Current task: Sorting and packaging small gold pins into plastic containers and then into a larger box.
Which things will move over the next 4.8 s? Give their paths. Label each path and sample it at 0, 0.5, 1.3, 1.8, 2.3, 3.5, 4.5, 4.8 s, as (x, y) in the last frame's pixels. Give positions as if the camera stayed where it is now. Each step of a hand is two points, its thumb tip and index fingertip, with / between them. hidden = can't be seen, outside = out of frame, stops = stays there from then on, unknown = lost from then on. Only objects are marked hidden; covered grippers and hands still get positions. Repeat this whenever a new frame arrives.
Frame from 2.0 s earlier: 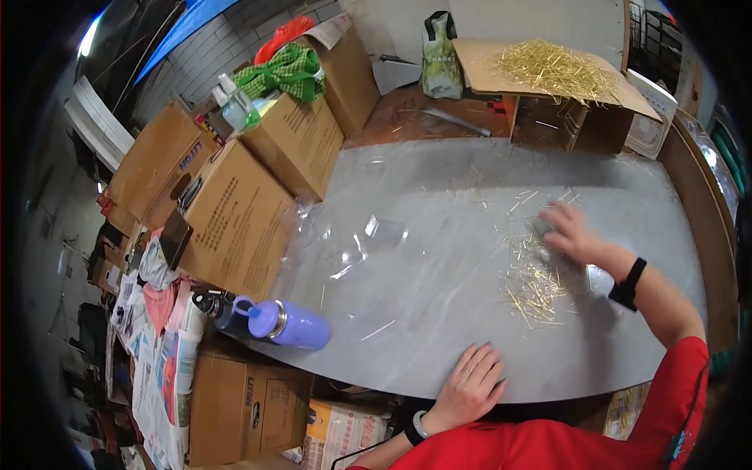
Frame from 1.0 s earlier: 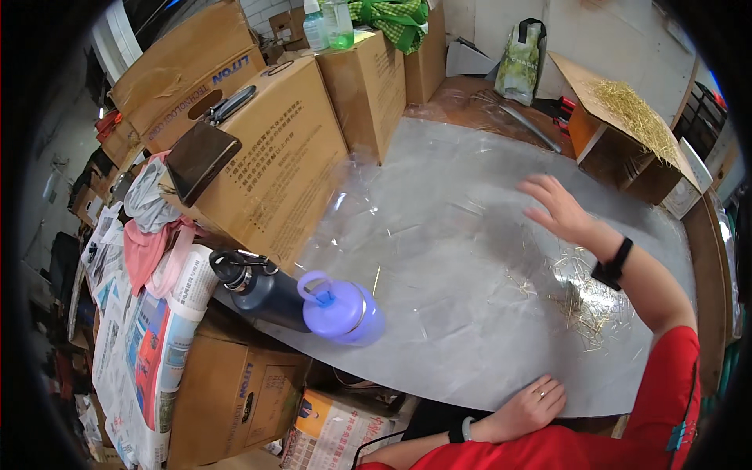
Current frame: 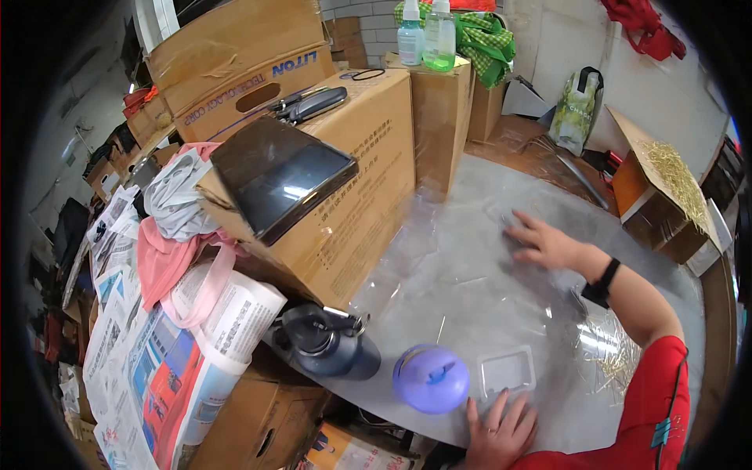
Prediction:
bunch of gold pins: (613, 358) (613, 358) (613, 358) (613, 358) (613, 358) (590, 406) (589, 425) (585, 432)
clear plastic container: (503, 219) hidden hidden (584, 333) stops
clear plastic container: (417, 226) (413, 241) (577, 293) stops
clear plastic container: (378, 294) (378, 294) (415, 294) (470, 325) (470, 325) hidden hidden hidden
left hand: (535, 425)/(531, 410) (537, 423)/(537, 396) (533, 423)/(532, 396) (526, 429)/(526, 403) (526, 417)/(524, 389) (549, 439)/(559, 400) (568, 449)/(583, 411) (573, 446)/(591, 411)
right hand: (518, 261)/(511, 235) (412, 245)/(406, 217) (429, 327)/(403, 304) (607, 280)/(602, 269) (586, 286)/(591, 253) (594, 400)/(611, 378) (588, 439)/(596, 422) (612, 423)/(617, 407)

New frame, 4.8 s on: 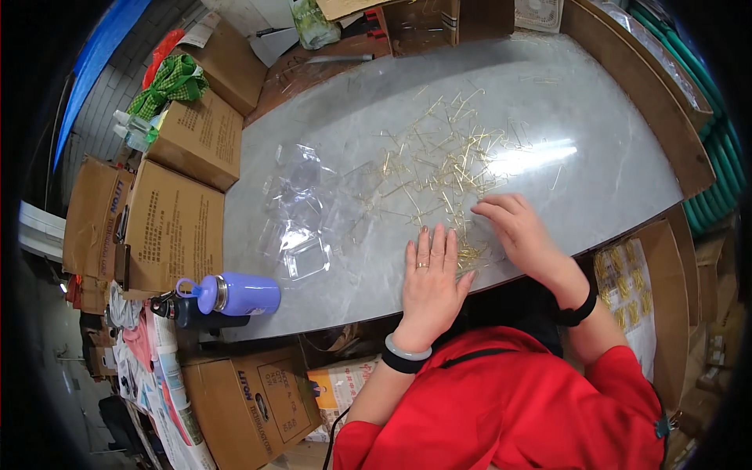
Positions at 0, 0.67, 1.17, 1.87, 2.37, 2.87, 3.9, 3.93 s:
right hand: (493, 228)/(475, 210) (471, 260)/(461, 224) (482, 240)/(458, 217) (473, 228)/(450, 215) (481, 231)/(481, 196) (481, 235)/(481, 192) (476, 205)/(474, 196) (476, 206)/(473, 195)

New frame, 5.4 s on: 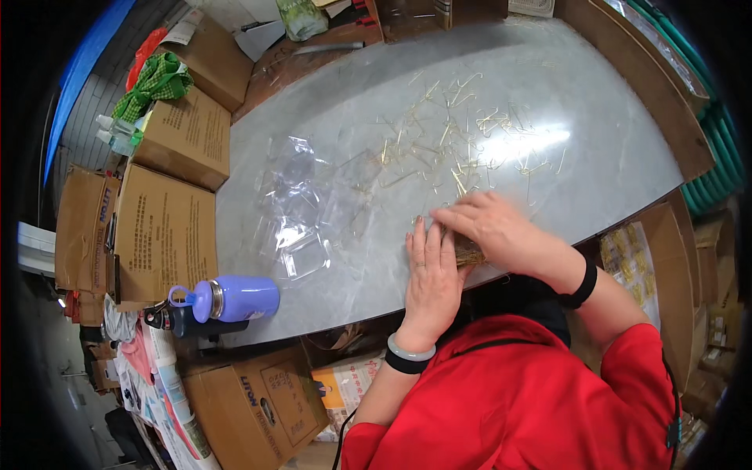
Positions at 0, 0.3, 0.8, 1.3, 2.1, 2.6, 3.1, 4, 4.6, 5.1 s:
bunch of gold pins: (468, 253) (476, 249) (473, 251) (474, 246) (450, 252) (455, 248) (475, 249) (472, 246) (478, 245) (477, 242)
left hand: (466, 264)/(452, 226) (468, 264)/(456, 226) (466, 268)/(454, 228) (475, 266)/(457, 223) (445, 291)/(416, 254) (451, 270)/(438, 232) (470, 264)/(463, 223) (474, 266)/(461, 222) (482, 265)/(468, 226) (471, 261)/(464, 221)
right hand: (470, 233)/(445, 213) (486, 208)/(483, 191) (481, 228)/(465, 221) (498, 255)/(483, 229) (469, 273)/(453, 231) (472, 265)/(459, 237) (484, 262)/(472, 212) (490, 255)/(480, 226) (498, 232)/(484, 218) (505, 247)/(506, 235)

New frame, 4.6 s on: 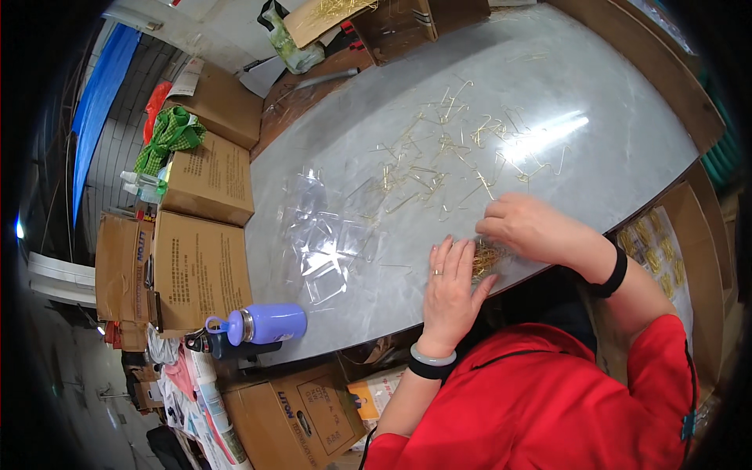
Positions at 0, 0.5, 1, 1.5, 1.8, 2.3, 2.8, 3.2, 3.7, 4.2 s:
bunch of gold pins: (483, 258) (481, 256) (475, 256) (477, 258) (474, 259) (457, 266) (462, 261) (465, 259) stops
left hand: (491, 277)/(471, 241) (479, 275)/(466, 237) (477, 274)/(459, 235) (480, 274)/(460, 236) (477, 277)/(455, 235) (450, 296)/(429, 264) (467, 275)/(447, 250) (383, 263)/(371, 256) (377, 277)/(376, 267) (389, 288)/(381, 295)
right hand: (502, 244)/(485, 232) (511, 258)/(509, 246) (492, 251)/(484, 231) (487, 267)/(472, 232) (478, 285)/(466, 237) (481, 282)/(462, 249) (487, 267)/(469, 246) (485, 263)/(474, 244) stops

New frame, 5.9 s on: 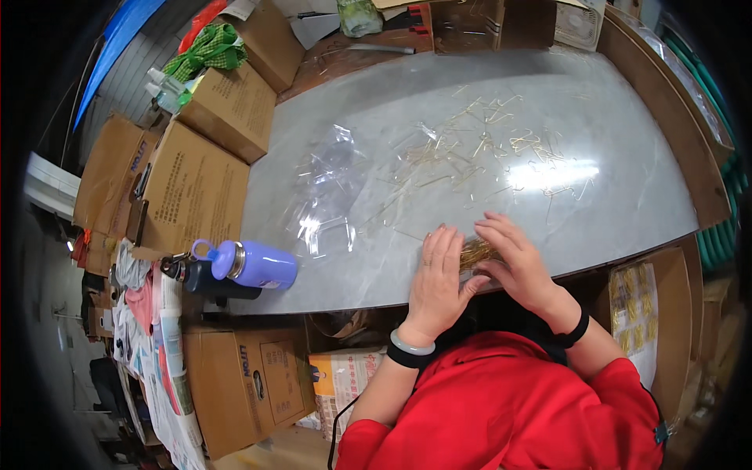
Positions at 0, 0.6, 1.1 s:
right hand: (484, 261)/(480, 227) (505, 244)/(502, 236) (495, 247)/(492, 238)

